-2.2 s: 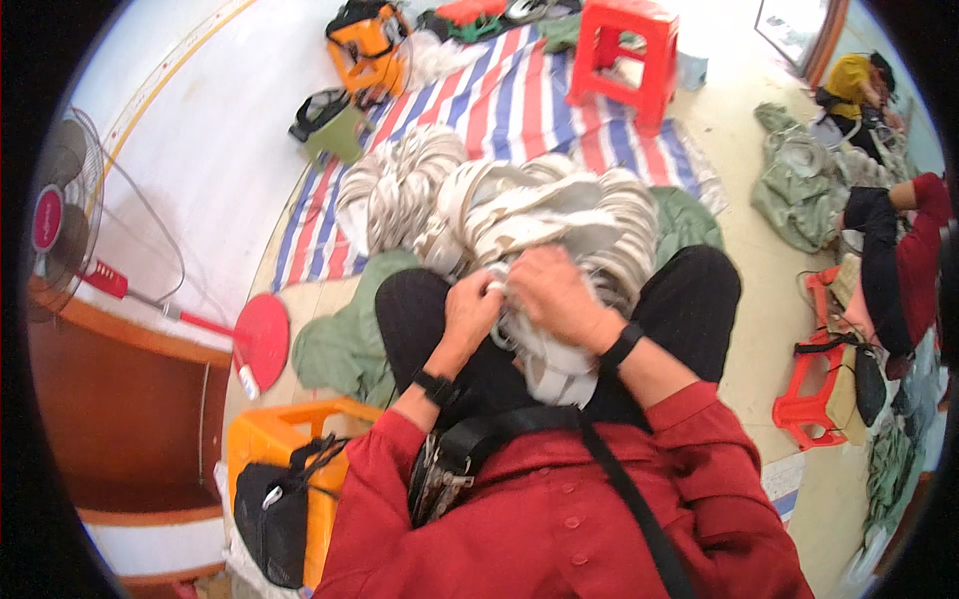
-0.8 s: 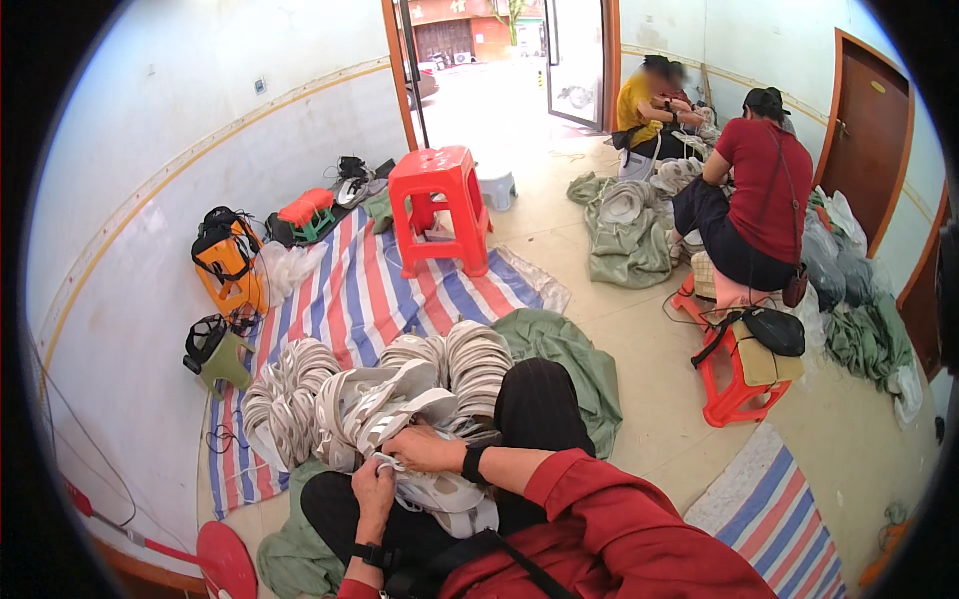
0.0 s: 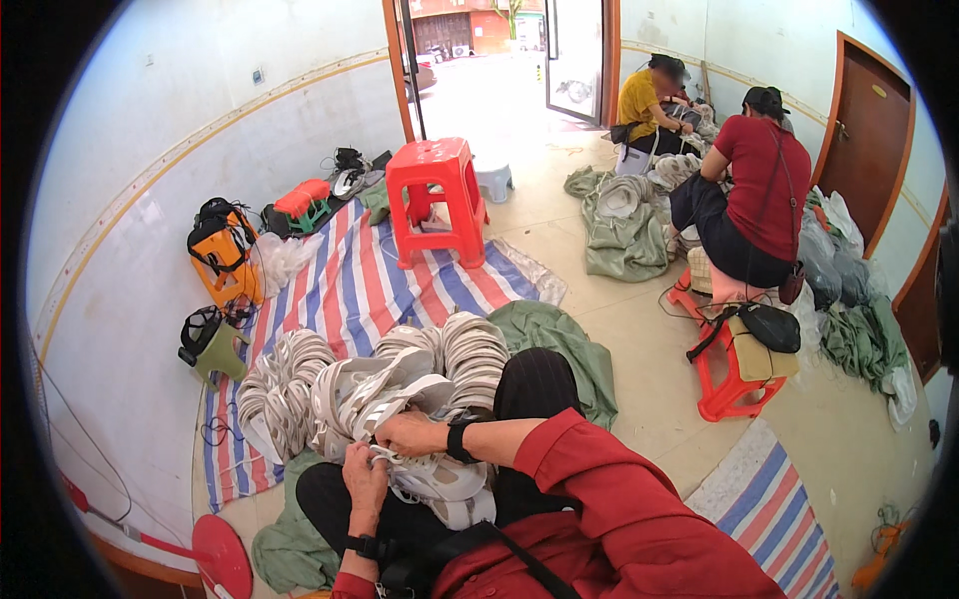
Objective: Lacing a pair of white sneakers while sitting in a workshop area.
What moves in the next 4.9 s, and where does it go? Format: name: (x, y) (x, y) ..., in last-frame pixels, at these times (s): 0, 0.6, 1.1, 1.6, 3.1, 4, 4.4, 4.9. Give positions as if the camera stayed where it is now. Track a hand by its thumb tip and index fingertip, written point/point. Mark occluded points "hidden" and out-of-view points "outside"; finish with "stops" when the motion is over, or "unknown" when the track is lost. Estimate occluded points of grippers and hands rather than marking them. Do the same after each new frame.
white shoelace: (384, 454) (377, 460) (412, 416) (417, 403) (407, 414) (413, 420) stops
left hand: (381, 459)/(373, 459) (375, 462)/(372, 464) (366, 445)/(367, 444) (389, 458)/(383, 448) (396, 461)/(392, 455) (393, 431)/(399, 425) (399, 430)/(401, 424) (401, 430)/(403, 428)
right hand: (392, 445)/(388, 446) (393, 459)/(392, 455) (460, 365)/(445, 359) (472, 298)/(466, 292) (422, 346)/(422, 342) (451, 412)/(449, 410) (420, 418)/(417, 415) (421, 417)/(418, 414)

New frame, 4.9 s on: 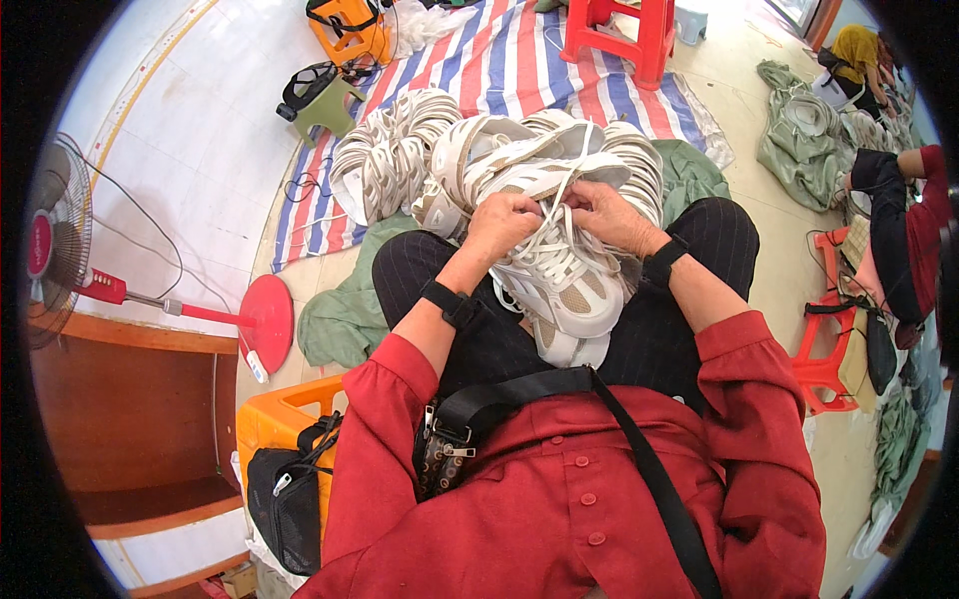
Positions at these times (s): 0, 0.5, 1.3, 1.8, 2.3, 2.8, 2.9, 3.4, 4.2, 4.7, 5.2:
white and beige sneaker upper: (566, 276) (562, 275) (561, 273) (560, 267) (555, 278) (552, 269) stops
white shoelace: (554, 211) (553, 210) (552, 209) (551, 201) (539, 200) (478, 237) (467, 240) (454, 237) (443, 240) (452, 243) (470, 250)
left hand: (533, 220)/(535, 218) (534, 221)/(536, 222) (538, 221)/(534, 218) (539, 220)/(537, 216) (519, 219)/(519, 216) (417, 264)/(412, 265) (401, 269)/(396, 268) (383, 268)/(378, 269) (367, 277)/(365, 279) (400, 262)/(393, 244) (451, 273)/(448, 264)
right hand: (565, 213)/(561, 208) (567, 201)/(562, 207) (560, 211)/(549, 208) (553, 211)/(543, 206) (564, 192)/(555, 200) (574, 188)/(564, 194) (567, 195)/(559, 199) (541, 206)/(537, 210) (553, 203)/(546, 200) (563, 225)/(559, 220) (550, 200)/(557, 201)

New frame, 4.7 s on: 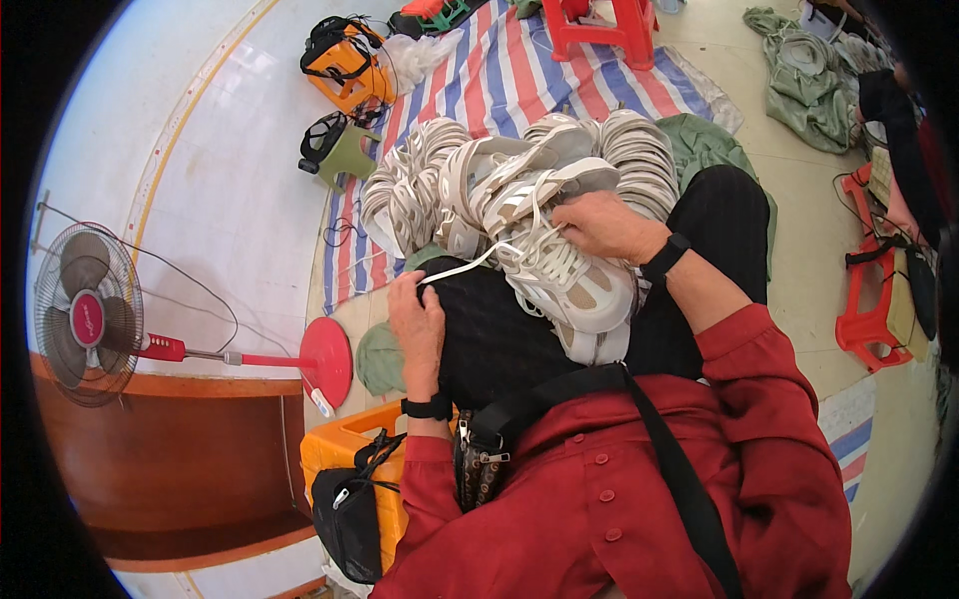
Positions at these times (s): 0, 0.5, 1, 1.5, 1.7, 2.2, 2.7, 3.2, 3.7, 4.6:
white and beige sneaker upper: (569, 273) (570, 271) (569, 276) (565, 278) (567, 277) (562, 260) (560, 246) (531, 228) (562, 177) (562, 179)
white and beige sneaker upper: (595, 344) (595, 344) (595, 344) (595, 344) (595, 344) (595, 344) (595, 344) (595, 344) (587, 282) (585, 298)
white shoelace: (469, 265) (488, 268) (481, 271) (477, 254) (473, 267) (489, 261) (531, 221) (531, 221) hidden hidden
left hand: (425, 291)/(416, 275) (474, 293)/(469, 285) (438, 304)/(451, 315) (418, 284)/(427, 280) (407, 283)/(399, 270) (463, 267)/(465, 257) (506, 220)/(490, 190) (484, 202)/(479, 192) (537, 248)/(529, 224) (535, 254)/(528, 237)
right hand: (567, 228)/(562, 224) (550, 206)/(560, 206) (554, 211)/(560, 217) (553, 216)/(554, 217) (555, 221)/(562, 220) (586, 342)/(564, 320) (584, 320)/(559, 297) (561, 265)/(543, 244) (595, 172)/(589, 165) (557, 247)/(539, 231)

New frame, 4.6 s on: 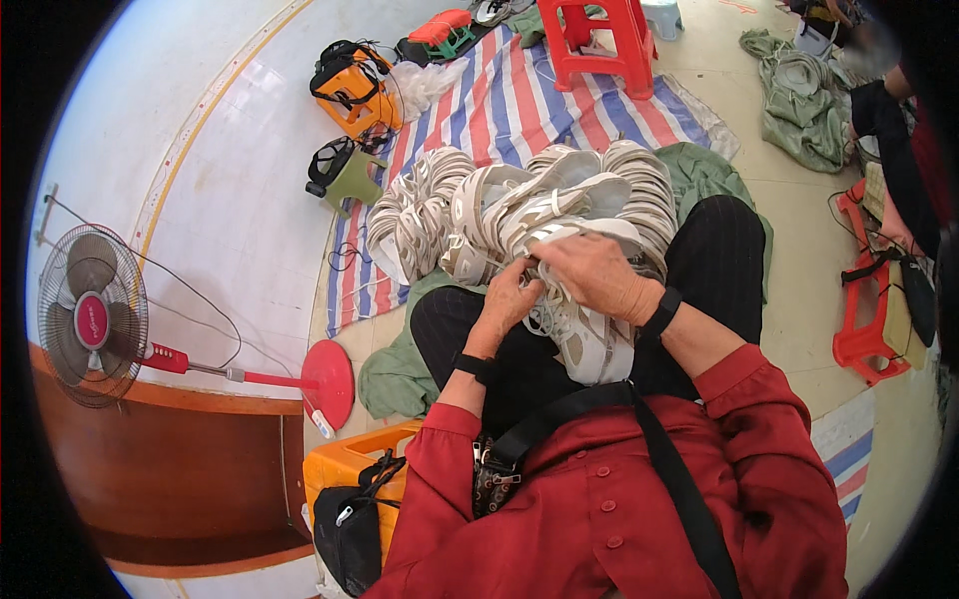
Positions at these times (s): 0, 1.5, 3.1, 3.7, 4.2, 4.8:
white and beige sneaker upper: (587, 323) (568, 302) (551, 330) (548, 332) (545, 334) (553, 326)
white shoelace: (551, 311) (551, 311) (552, 303) (551, 303) (549, 300) (591, 314)
left hand: (539, 281)/(532, 266) (518, 266)/(528, 276) (538, 302)/(538, 290) stops
right hand: (560, 276)/(544, 260) (569, 235)/(567, 230) (574, 287)/(572, 282) (571, 292)/(570, 286) (582, 318)/(572, 310) (655, 377)/(640, 366)

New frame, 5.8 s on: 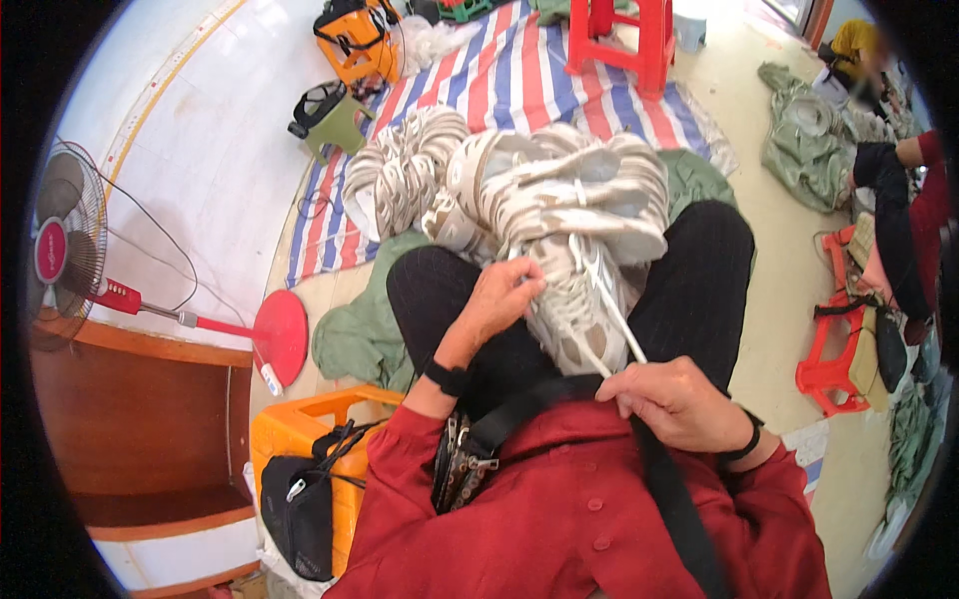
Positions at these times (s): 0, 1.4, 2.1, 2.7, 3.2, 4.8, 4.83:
white and beige sneaker upper: (577, 305) (581, 304) (569, 327) (573, 317) (555, 331) (562, 314) (562, 313)
white shoelace: (607, 307) (637, 289) (553, 285) (603, 274) (572, 328) (580, 295) (578, 296)
left hand: (541, 286)/(538, 288) (536, 271)/(536, 278) (525, 289)/(542, 272) (535, 299)/(533, 293) (542, 328)/(548, 318) (508, 297)/(517, 280) (508, 296)/(516, 279)
right hand: (629, 401)/(608, 394) (676, 295)/(676, 280) (561, 305)/(549, 273) (635, 266)/(638, 292) (583, 376)/(576, 364) (644, 240)/(636, 210) (639, 245)/(631, 219)

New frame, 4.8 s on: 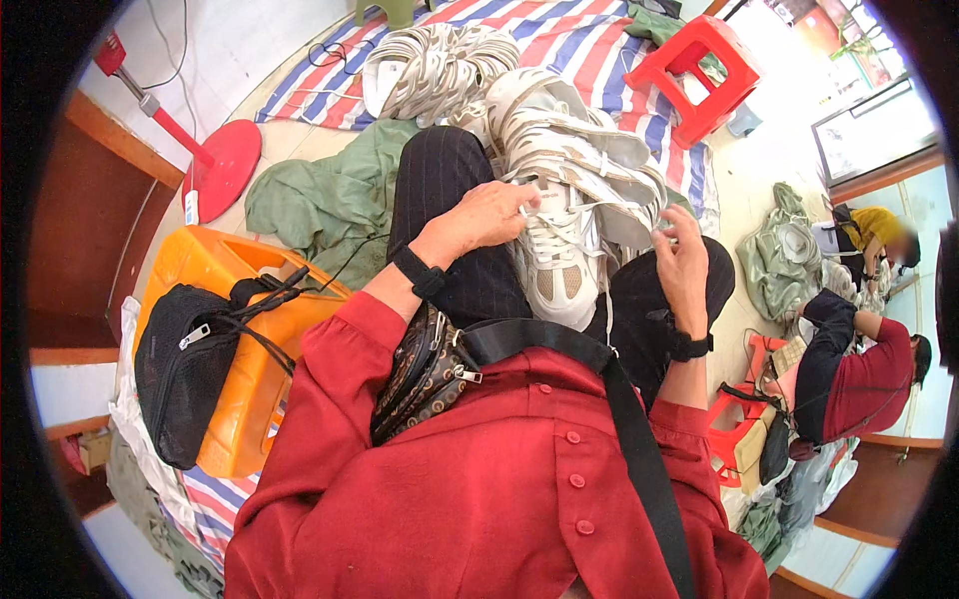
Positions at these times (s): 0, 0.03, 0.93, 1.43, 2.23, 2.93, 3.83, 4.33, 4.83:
white shoelace: (581, 250) (581, 249) (563, 238) (623, 275) (623, 357) (563, 245) (536, 209) (531, 213) (553, 258)
right hand: (661, 236)/(668, 210) (657, 237)/(663, 214) (589, 239)/(584, 228) (652, 348)/(661, 347) (664, 418)/(662, 413) (562, 290)/(556, 280) (548, 226)/(546, 207) (538, 229)/(536, 214) (585, 327)/(592, 323)

